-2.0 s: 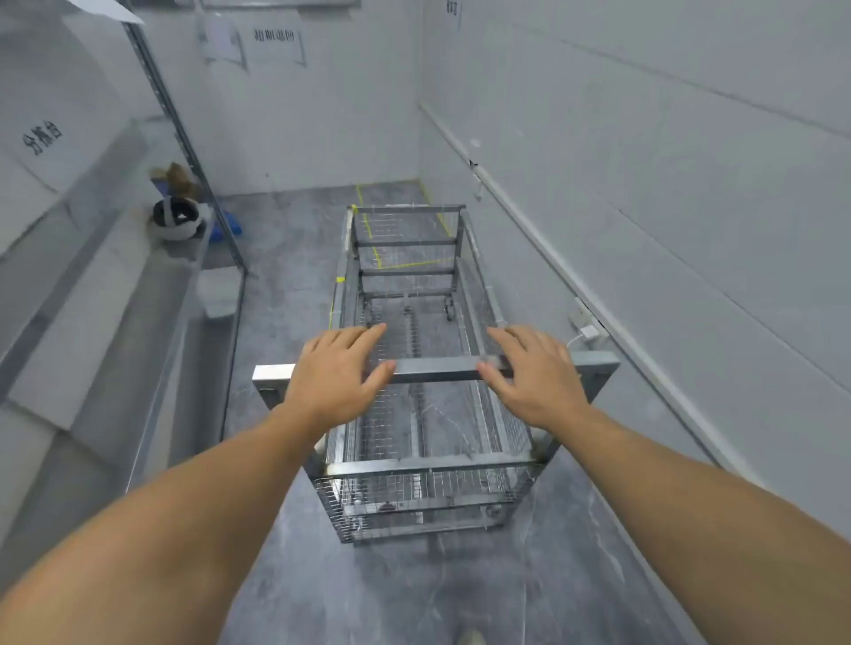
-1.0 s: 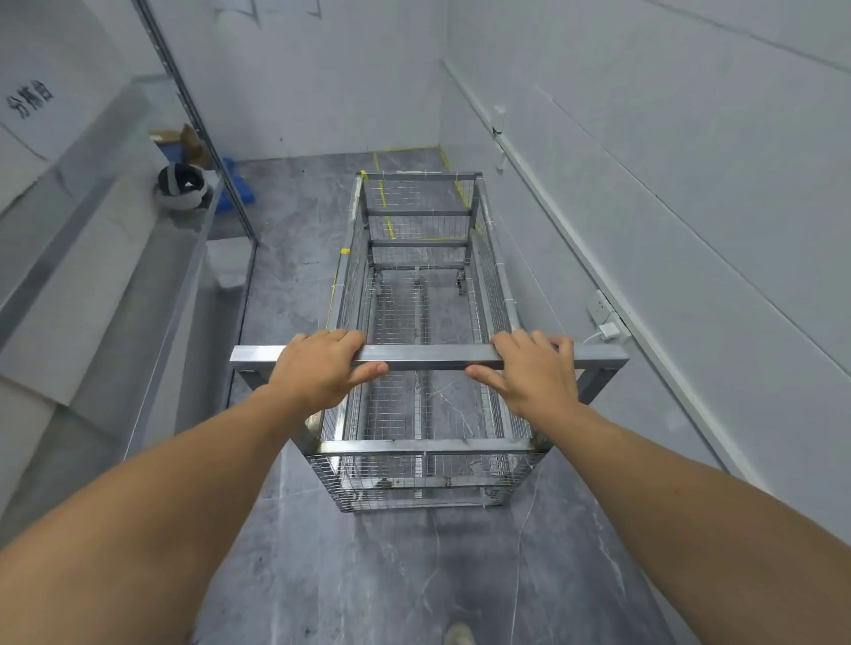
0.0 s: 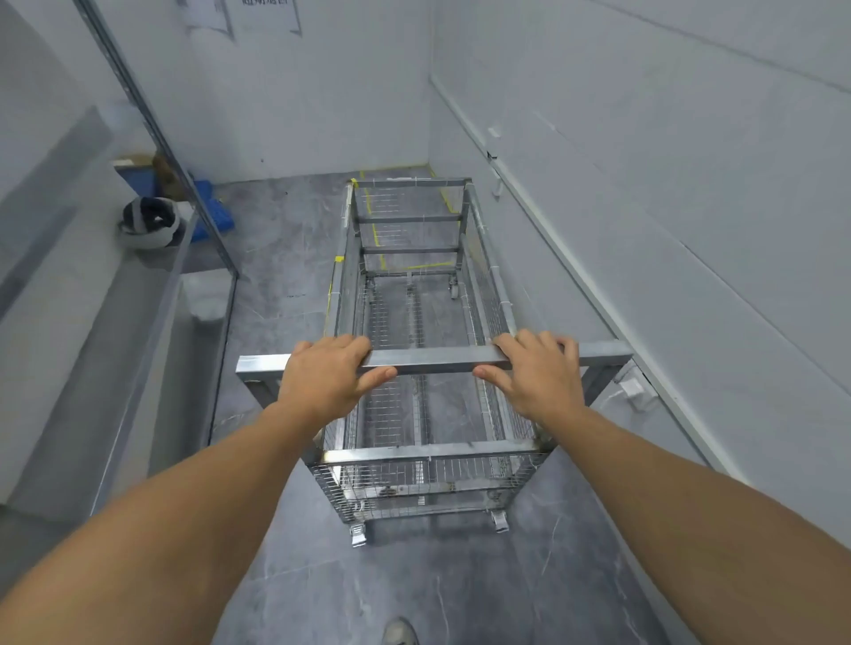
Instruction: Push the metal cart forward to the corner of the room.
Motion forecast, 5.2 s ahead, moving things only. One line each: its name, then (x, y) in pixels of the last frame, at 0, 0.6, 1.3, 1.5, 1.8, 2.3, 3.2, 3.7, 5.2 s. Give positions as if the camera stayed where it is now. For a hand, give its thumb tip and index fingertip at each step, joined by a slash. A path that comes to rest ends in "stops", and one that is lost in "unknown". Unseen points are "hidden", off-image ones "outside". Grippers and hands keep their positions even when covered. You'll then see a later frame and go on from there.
metal wire cage cart: (419, 350) (394, 257) (408, 174) (404, 155) (396, 125) (395, 99) (412, 75) (400, 64) (392, 57)
left hand: (392, 366)/(359, 368) (366, 268)/(344, 273) (380, 184)/(361, 190) (380, 162)/(361, 168) (376, 133)/(362, 141) (374, 104)/(361, 113) (394, 81)/(380, 88) (383, 69)/(370, 78) (377, 61)/(366, 68)
right hand: (477, 363)/(496, 352) (434, 268)/(453, 270) (433, 184)/(447, 189) (429, 162)/(442, 168) (418, 131)/(432, 140) (413, 109)/(426, 115) (428, 81)/(437, 87) (415, 70)/(424, 75) (406, 63)/(416, 68)

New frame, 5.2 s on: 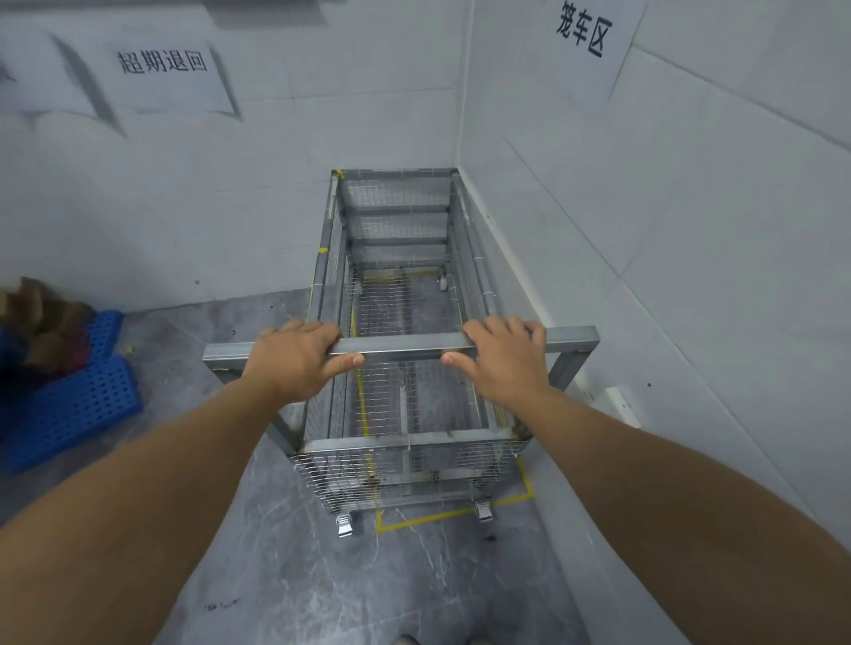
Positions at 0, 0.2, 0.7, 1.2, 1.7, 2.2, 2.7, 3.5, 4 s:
metal wire cage cart: (404, 339) (400, 338) (407, 338) (399, 344) (390, 342) stops
left hand: (361, 355)/(332, 352) (363, 353)/(332, 352) (362, 354)/(334, 350) (344, 358)/(315, 354) (360, 353)/(329, 352) stops

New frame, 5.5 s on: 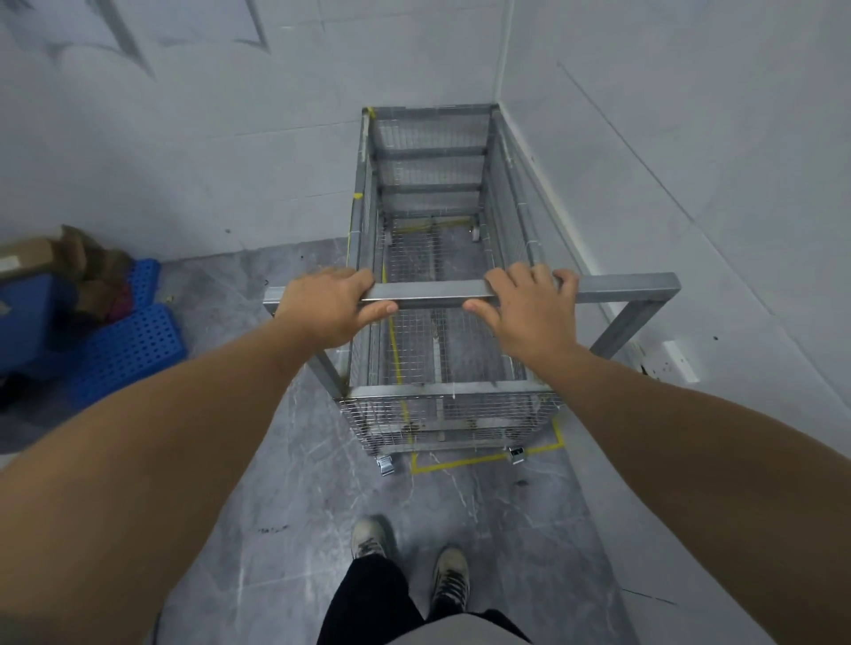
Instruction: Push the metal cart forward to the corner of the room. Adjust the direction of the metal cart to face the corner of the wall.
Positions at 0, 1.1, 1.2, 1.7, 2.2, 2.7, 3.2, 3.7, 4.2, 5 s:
metal wire cage cart: (441, 286) (444, 281) (446, 283) (453, 284) (446, 287) (406, 284) (354, 281) (349, 257) (341, 238) (424, 226)
left hand: (395, 304)/(361, 298) (395, 299)/(359, 299) (396, 300)/(358, 300) (395, 301)/(358, 300) (394, 302)/(359, 299) (384, 305)/(372, 291) (329, 302)/(356, 277) (322, 300)/(345, 280) (329, 296)/(349, 281) (456, 277)/(469, 264)
right hand: (470, 297)/(494, 288) (470, 296)/(498, 290) (471, 295)/(498, 290) (472, 298)/(498, 288) (471, 295)/(496, 287) (472, 296)/(498, 282) (469, 298)/(506, 281) (451, 272)/(522, 277) (460, 272)/(524, 282) (563, 241)/(624, 246)

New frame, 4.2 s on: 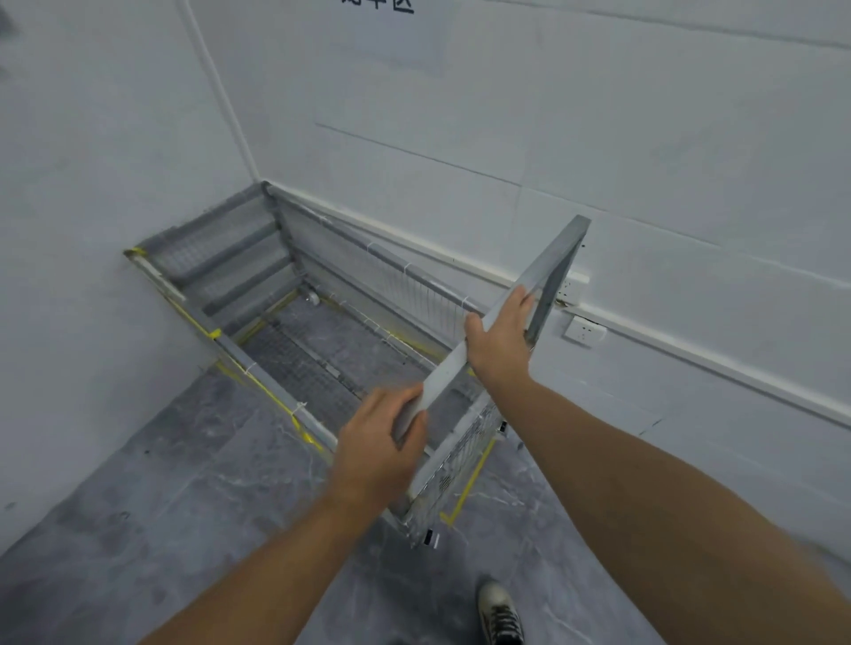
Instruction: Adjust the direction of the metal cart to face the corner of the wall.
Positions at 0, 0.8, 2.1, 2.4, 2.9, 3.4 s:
metal wire cage cart: (356, 362) (403, 301) (480, 283) (501, 267) (495, 247) (517, 262)
left hand: (420, 412)/(419, 386) (488, 314)/(479, 300) (500, 304)/(476, 289) (520, 284)/(489, 301) (503, 289)/(478, 307) (516, 278)/(476, 302)
right hand: (475, 311)/(523, 284) (505, 242)/(535, 221) (530, 250)/(508, 233) (539, 239)/(525, 231) (528, 243)/(532, 225) (537, 239)/(522, 224)

